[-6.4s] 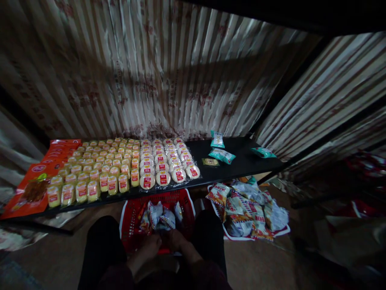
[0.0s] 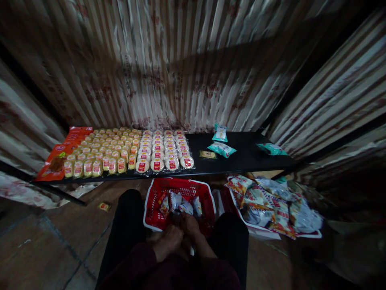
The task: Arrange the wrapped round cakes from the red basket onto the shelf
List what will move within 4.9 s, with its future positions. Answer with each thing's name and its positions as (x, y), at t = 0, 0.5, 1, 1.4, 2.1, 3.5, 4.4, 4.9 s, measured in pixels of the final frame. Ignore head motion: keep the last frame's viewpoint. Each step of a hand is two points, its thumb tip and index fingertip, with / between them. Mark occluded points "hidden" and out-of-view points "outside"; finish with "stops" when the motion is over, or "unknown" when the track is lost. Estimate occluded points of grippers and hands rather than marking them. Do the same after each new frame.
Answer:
left hand: (177, 238)/(182, 240) (182, 240)/(186, 237) (184, 230)/(190, 227) (166, 174)/(169, 166) (156, 163)/(154, 153) (165, 162)/(164, 152) stops
right hand: (182, 217)/(179, 219) (179, 218)/(173, 213) (181, 196)/(177, 205) (195, 157)/(195, 154) (149, 142)/(149, 138) (158, 140)/(158, 136) (155, 139)/(156, 135) (155, 135)/(156, 133)

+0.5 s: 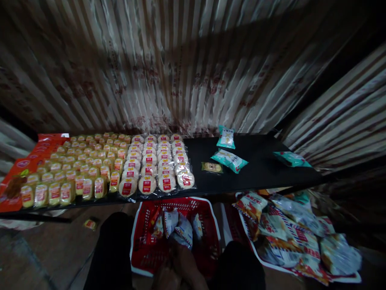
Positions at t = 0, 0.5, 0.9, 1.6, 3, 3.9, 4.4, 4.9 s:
left hand: (178, 280)/(183, 273) (180, 275)/(187, 268) (155, 203)/(159, 190) (143, 184)/(141, 170) (156, 181)/(154, 168) (155, 180)/(154, 168) stops
right hand: (174, 253)/(166, 245) (176, 228)/(171, 237) (195, 180)/(194, 172) (135, 155)/(136, 149) (147, 151)/(148, 144) (145, 149)/(146, 143) (146, 143)/(147, 140) (144, 144)/(146, 139)

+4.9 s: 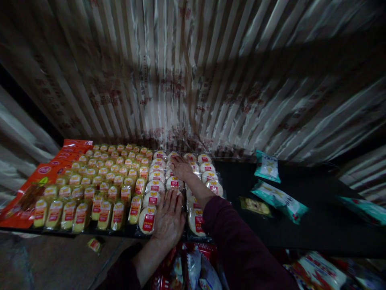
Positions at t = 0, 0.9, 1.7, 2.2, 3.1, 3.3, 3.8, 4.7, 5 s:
left hand: (184, 213)/(182, 195) (215, 232)/(212, 209) (229, 243)/(229, 216) (237, 239)/(235, 215) (232, 238)/(231, 216) (232, 239)/(230, 215) (232, 238)/(230, 216) (232, 239)/(229, 213) (235, 277)/(236, 248)
right hand: (170, 163)/(171, 157) (191, 170)/(190, 163) (208, 165)/(207, 159) (205, 168)/(204, 161) (203, 169)/(201, 161) (202, 169)/(201, 161) (202, 169)/(201, 161) (218, 173)/(215, 166) (241, 201)/(232, 189)

